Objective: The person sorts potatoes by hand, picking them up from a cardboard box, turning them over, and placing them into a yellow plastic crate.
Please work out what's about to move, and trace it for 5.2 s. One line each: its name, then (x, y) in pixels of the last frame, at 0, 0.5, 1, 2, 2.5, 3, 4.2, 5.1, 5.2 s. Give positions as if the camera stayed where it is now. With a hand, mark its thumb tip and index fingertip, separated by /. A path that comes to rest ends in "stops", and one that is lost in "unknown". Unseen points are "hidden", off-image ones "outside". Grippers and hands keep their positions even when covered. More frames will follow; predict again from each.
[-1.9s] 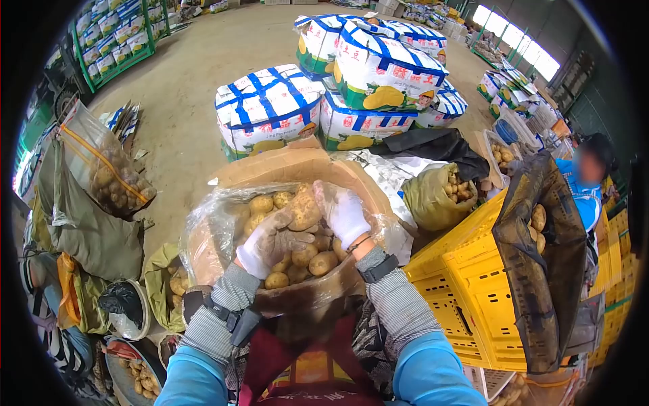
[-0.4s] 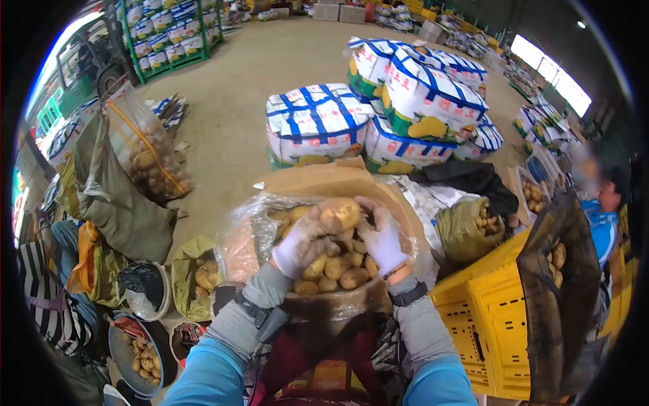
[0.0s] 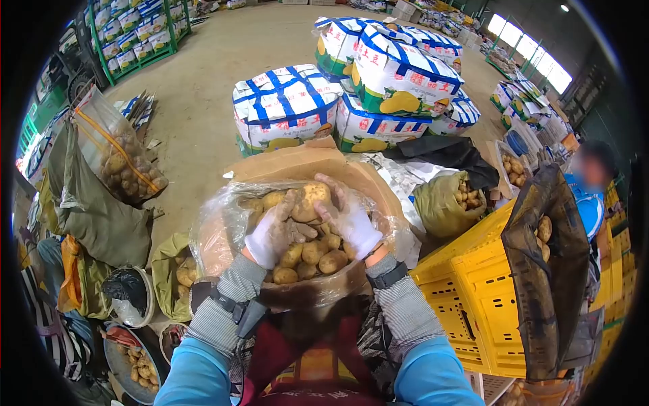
oval yellow-brown potato: (311, 200) (315, 200) (317, 205) (317, 213) (584, 237) hidden hidden hidden hidden
large round potato: (333, 262) (333, 262) (333, 262) (333, 262) (333, 262) (333, 262) (297, 231) (305, 213) (310, 213)
left hand: (289, 198)/(310, 201) (293, 198)/(298, 192) (290, 197)/(294, 194) (301, 202)/(306, 195) (296, 204)/(296, 199) (265, 201)/(265, 196) (267, 187)/(273, 184) (300, 221)/(311, 201) (297, 216)/(307, 205)
right hand: (316, 205)/(321, 180) (312, 212)/(325, 179) (315, 221)/(321, 181) (305, 233)/(315, 186) (587, 250)/(582, 218) (352, 197)/(351, 200) (307, 215)/(298, 223) (318, 190)/(313, 191) (325, 187)/(321, 187)

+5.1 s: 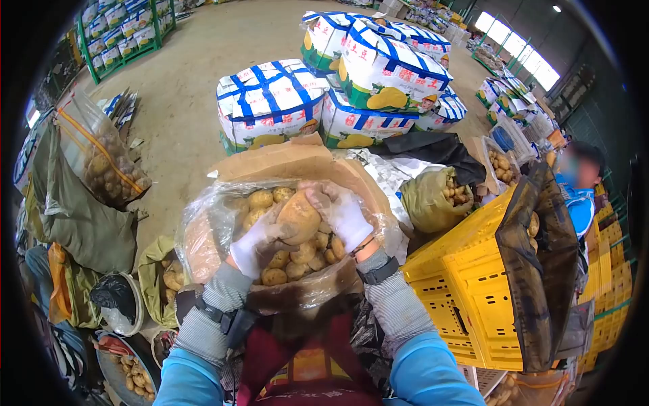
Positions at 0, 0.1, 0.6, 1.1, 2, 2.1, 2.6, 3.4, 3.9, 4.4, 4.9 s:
left hand: (291, 224)/(301, 202) (288, 219)/(297, 207) (278, 205)/(295, 200) (300, 229)/(301, 195) (275, 199)/(279, 192) (279, 208)/(278, 193) (293, 223)/(283, 195) (270, 198)/(270, 192) (274, 198)/(286, 196) (266, 194)/(280, 185) (282, 214)/(273, 189)
right hand: (309, 192)/(302, 192) (316, 188)/(311, 188) (314, 190)/(310, 180) (330, 179)/(321, 175) (286, 220)/(291, 190) (284, 226)/(288, 192) (283, 234)/(291, 186) (315, 195)/(303, 193) (311, 195)/(312, 178) (285, 238)/(294, 186) (311, 198)/(304, 192)

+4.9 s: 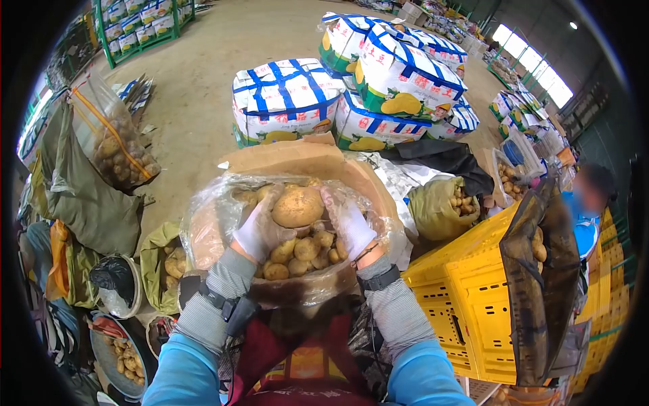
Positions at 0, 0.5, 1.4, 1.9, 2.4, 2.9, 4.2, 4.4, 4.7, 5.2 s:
large round potato: (298, 206) (369, 175) hidden hidden hidden hidden hidden hidden hidden hidden
large oval potato: hidden hidden hidden (301, 219) (314, 199) (313, 202) (302, 197) (305, 196) (300, 198) (432, 187)
left hand: (291, 208)/(284, 183) (269, 189)/(291, 187) (236, 177)/(253, 170) (249, 184)/(263, 175) (311, 215)/(307, 181) (313, 218)/(310, 188) (292, 189)/(299, 175) (289, 195)/(291, 172) (297, 192)/(296, 178) (253, 172)/(265, 166)
right hand: (321, 195)/(314, 188) (400, 178)/(383, 162) (296, 250)/(301, 238) (297, 201)/(303, 205) (338, 189)/(349, 173) (303, 199)/(318, 174) (317, 194)/(323, 173) (310, 204)/(318, 175) (295, 219)/(312, 176) (447, 203)/(428, 175)

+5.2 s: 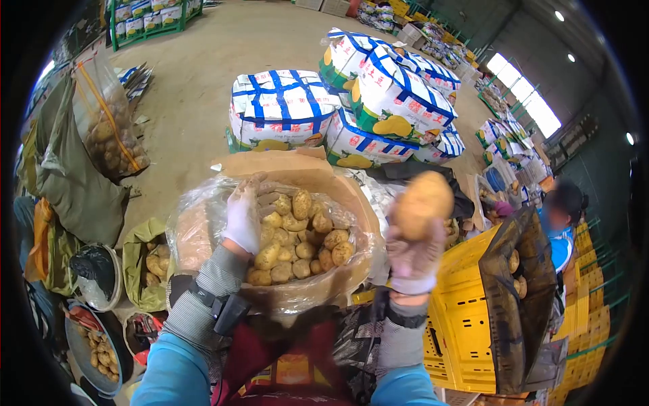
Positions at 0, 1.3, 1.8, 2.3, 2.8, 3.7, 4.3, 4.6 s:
smooth yellow potato: (343, 253) (321, 200) (317, 225) (303, 213) (310, 215) hidden hidden hidden
left hand: (255, 177)/(265, 173) (295, 205)/(308, 203) (318, 234)/(318, 209) (307, 237)/(299, 191) (310, 232)/(306, 190) (280, 189)/(279, 174) stops
right hand: (436, 221)/(419, 196) (323, 199)/(327, 178) (342, 197)/(339, 189) (319, 210)/(317, 197) (326, 208)/(315, 203) (329, 226)/(333, 229) (334, 221)/(331, 213) (339, 217)/(339, 204)

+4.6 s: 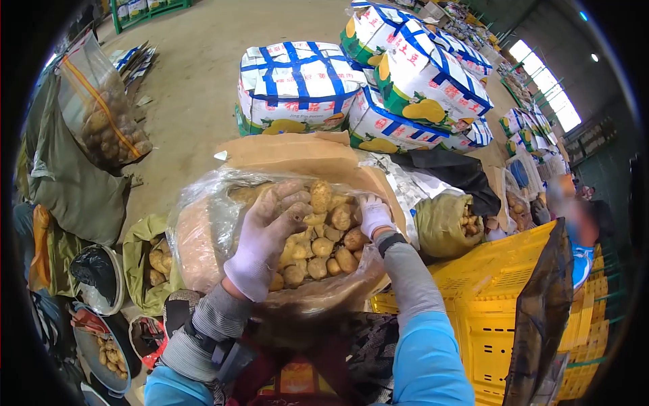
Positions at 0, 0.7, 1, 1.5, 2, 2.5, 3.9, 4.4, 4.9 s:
speckled potato: hidden (329, 240) (319, 235) (317, 244) (320, 244) (318, 241) (317, 242) (400, 230) hidden
left hand: (300, 207)/(300, 186) (315, 239)/(334, 225) (328, 263)/(321, 219) (321, 259)/(328, 231) (318, 240)/(329, 226) (313, 223)/(320, 224) (298, 227)/(327, 239) (313, 227)/(311, 222) (297, 224)/(300, 214)
right hand: (362, 215)/(363, 200) (326, 254)/(351, 220) (338, 215)/(358, 197) (328, 229)/(339, 221) (330, 224)/(344, 221) (336, 230)/(333, 222) (313, 256)/(323, 217) (431, 227)/(391, 210) (411, 230)/(393, 211)

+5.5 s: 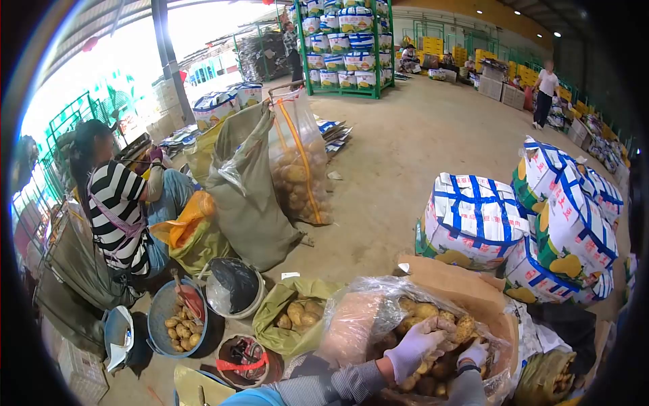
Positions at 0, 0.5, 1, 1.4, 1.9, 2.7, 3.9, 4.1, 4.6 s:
large oblong speckled potato: hidden (494, 352) (486, 367) (486, 362) (477, 363) (480, 360) hidden hidden hidden
round brownish potato: hidden hidden hidden hidden hidden hidden (454, 386) (470, 366) (484, 366)
left hand: (445, 333)/(451, 326) (474, 361)/(474, 333) (472, 389)/(491, 349) (466, 371)/(479, 346) (462, 342)/(464, 350) (459, 342)/(467, 341) (451, 322)/(456, 317) (453, 326)/(459, 322) (471, 386)/(483, 347)
right hand: (472, 348)/(479, 340) (521, 341)/(507, 333) (508, 357)/(509, 348) (493, 364)/(508, 352) (471, 376)/(503, 347) (487, 369)/(503, 344) (464, 376)/(466, 364) (471, 370)/(480, 355) (479, 368)/(507, 348)

